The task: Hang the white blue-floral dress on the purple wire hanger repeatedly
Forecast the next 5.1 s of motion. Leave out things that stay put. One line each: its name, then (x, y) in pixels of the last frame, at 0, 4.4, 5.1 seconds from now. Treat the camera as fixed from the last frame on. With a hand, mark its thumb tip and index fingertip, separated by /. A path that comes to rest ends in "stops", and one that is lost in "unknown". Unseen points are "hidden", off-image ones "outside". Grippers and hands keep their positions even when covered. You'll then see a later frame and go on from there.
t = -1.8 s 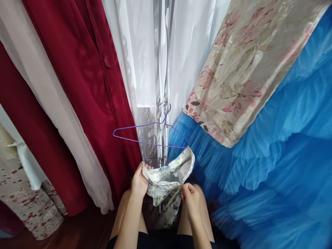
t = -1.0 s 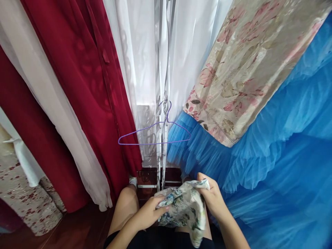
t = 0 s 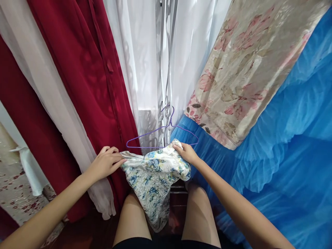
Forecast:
white blue-floral dress: (155, 180) (159, 182) (163, 175)
left hand: (126, 162)/(123, 164) (149, 193)/(152, 183) (166, 202)/(161, 192)
right hand: (174, 146)/(177, 152) (184, 191)/(180, 191) (171, 193)/(176, 209)

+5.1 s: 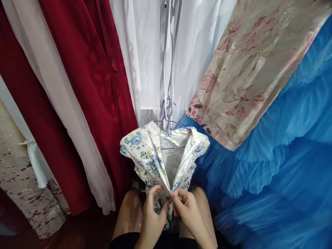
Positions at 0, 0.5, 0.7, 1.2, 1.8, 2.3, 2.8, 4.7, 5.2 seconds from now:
white blue-floral dress: (162, 173) (168, 169) (167, 167) (164, 166) (169, 175) (172, 205) (193, 182) (167, 157) (118, 195)
purple wire hanger: (166, 135) (166, 135) (166, 135) (166, 135) (166, 135) (166, 135) (166, 135) (160, 115) (132, 162)
left hand: (164, 199)/(160, 189) (169, 198)/(170, 203) (171, 190)/(173, 190) (159, 128)/(160, 130) (135, 162)/(136, 163) (180, 180)/(181, 172) (175, 184)/(173, 192) (139, 119)/(139, 119) unknown
right hand: (169, 191)/(174, 206) (167, 144)/(168, 152) (165, 132)/(166, 137) (167, 141)/(170, 145) (181, 172)/(181, 179) (179, 189)/(180, 197) (208, 139)/(213, 143) (201, 109)/(196, 117) (182, 150)/(178, 145)

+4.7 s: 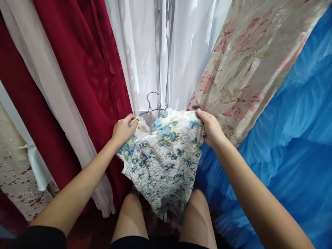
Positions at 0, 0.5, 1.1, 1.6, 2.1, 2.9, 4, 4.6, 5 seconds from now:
white blue-floral dress: (163, 159) (114, 198) (167, 166) (157, 167) (159, 177) (161, 175) (170, 172) (166, 167) (166, 172)
purple wire hanger: (155, 118) (126, 166) (173, 121) (162, 126) (162, 137) (161, 134) (165, 132) stops
right hand: (196, 111)/(192, 118) (178, 152)/(175, 147) (210, 128)/(203, 128) (200, 131)/(194, 131) (198, 140)/(193, 141) (200, 138)/(196, 140) (178, 192)/(184, 197) (175, 136)/(185, 136) (174, 138)/(183, 141)

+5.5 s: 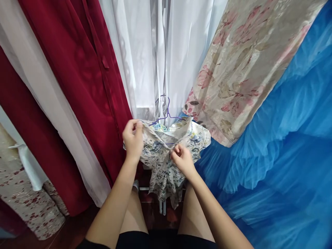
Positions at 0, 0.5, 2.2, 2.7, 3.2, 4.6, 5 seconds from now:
white blue-floral dress: (166, 159) (173, 168) (192, 207) (167, 180) (154, 160) (168, 167) (162, 161)
right hand: (172, 151)/(179, 153) (183, 176)/(181, 170) (184, 185)/(188, 184) (186, 150)/(183, 142) (177, 141)/(179, 146) unknown

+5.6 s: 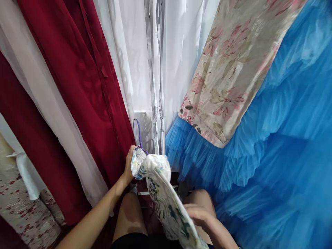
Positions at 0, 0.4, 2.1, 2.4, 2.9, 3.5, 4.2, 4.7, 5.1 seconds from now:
white blue-floral dress: hidden hidden (157, 165) (154, 166) (161, 160) (158, 155) (153, 154) (167, 165) (171, 189)

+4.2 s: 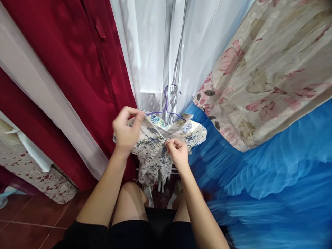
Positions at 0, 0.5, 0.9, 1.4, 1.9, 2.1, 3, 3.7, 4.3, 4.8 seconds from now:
white blue-floral dress: (158, 151) (173, 160) (175, 192) (185, 166) (162, 158) (157, 147) (166, 155) (115, 196) (169, 157) (166, 161)
purple wire hanger: (165, 119) (165, 119) (165, 119) (165, 119) (165, 119) (165, 119) (167, 121) (126, 158) (172, 113) (175, 128)
left hand: (141, 112)/(139, 114) (143, 150)/(144, 154) (186, 166)/(186, 158) (163, 170)/(157, 177) (123, 141)/(125, 140) (119, 119)/(123, 119) (141, 117)/(139, 120) (155, 122)/(151, 139) (124, 145)/(143, 139) (155, 179)/(155, 173)
right hand: (168, 140)/(167, 146) (185, 160)/(182, 163) (177, 175)/(178, 182) (206, 131)/(209, 133) (185, 124)/(182, 122) (182, 124)/(182, 125) (206, 126)/(210, 133) (175, 151)/(173, 154) (221, 126)/(214, 131) (198, 165)/(196, 165)

